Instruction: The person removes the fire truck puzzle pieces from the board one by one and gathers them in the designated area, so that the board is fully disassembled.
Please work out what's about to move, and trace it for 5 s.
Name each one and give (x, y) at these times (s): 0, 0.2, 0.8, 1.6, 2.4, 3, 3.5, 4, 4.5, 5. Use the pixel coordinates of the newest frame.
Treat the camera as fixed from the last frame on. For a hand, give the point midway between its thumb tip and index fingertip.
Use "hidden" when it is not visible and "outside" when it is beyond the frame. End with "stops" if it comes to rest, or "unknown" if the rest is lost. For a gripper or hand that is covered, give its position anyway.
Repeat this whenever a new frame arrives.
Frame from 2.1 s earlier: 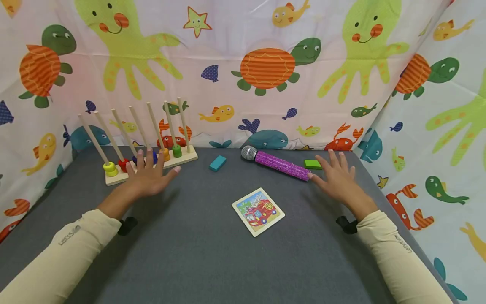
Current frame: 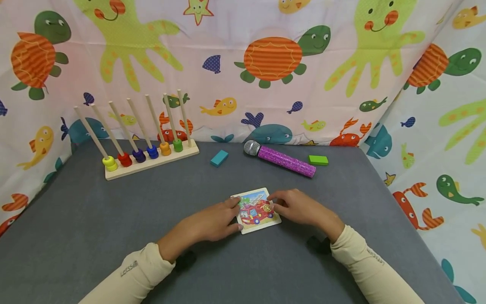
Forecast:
right hand: (269, 204) (265, 208) (263, 200) (255, 191) (241, 194) stops

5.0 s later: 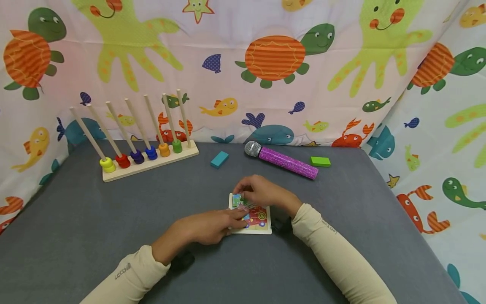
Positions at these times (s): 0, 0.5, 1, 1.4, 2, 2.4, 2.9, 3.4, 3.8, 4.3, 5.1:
blue and green corner puzzle piece: (238, 200) (253, 191) (265, 195) (273, 196) (284, 195) (284, 196) (285, 198) (285, 198) hidden hidden hidden
right hand: (240, 194) (256, 186) (268, 189) (274, 191) (286, 190) (286, 190) (282, 188) (270, 189) (259, 193) (251, 198) (245, 198)

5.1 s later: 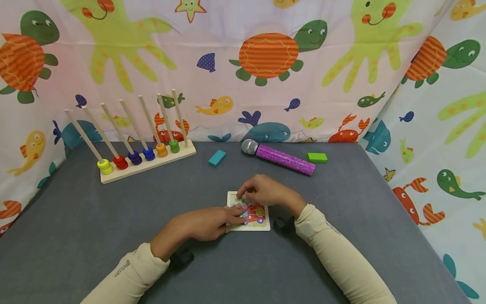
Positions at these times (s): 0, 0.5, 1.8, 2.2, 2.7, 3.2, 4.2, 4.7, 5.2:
blue edge puzzle piece with green tab: (246, 200) (246, 199) (247, 197) (248, 196) (250, 195) (259, 193) (281, 188) (291, 187) (297, 191)
right hand: (243, 196) (244, 196) (249, 196) (251, 196) (253, 194) (260, 188) (282, 184) (293, 183) (298, 187)

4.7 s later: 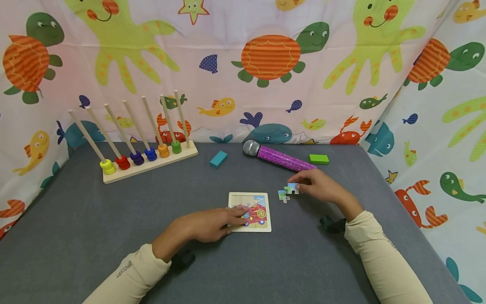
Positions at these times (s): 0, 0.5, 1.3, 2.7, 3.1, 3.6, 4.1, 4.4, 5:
right hand: (294, 185) (300, 188) (301, 189) (278, 189) (266, 192) (259, 196) (257, 198) (257, 200) (255, 195)

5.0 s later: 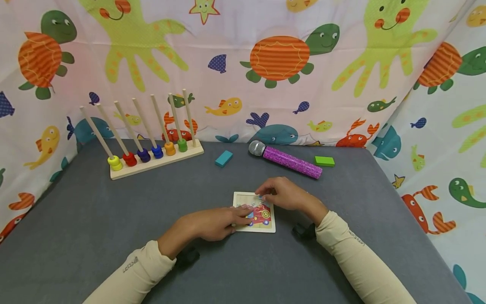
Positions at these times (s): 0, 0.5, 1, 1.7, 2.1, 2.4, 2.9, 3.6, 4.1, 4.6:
blue corner puzzle piece with ladder tip and red tab: (264, 199) (264, 200) (263, 199) (274, 197) (287, 192) (295, 193) (311, 195) (321, 196) stops
right hand: (261, 195) (265, 197) (263, 196) (275, 192) (287, 188) (295, 189) (311, 189) (320, 191) (319, 190) (314, 189)

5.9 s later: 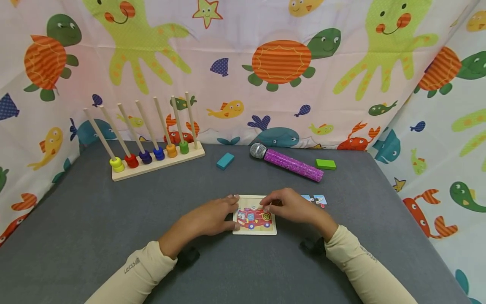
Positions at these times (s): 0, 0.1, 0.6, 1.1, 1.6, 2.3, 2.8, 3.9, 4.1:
red truck cab puzzle piece: (243, 213) (243, 213) (243, 213) (243, 213) (242, 213) (243, 215) (246, 211) (272, 207) (278, 207)
right hand: (265, 206) (261, 206) (249, 207) (247, 208) (247, 208) (245, 211) (247, 205) (274, 203) (279, 202)

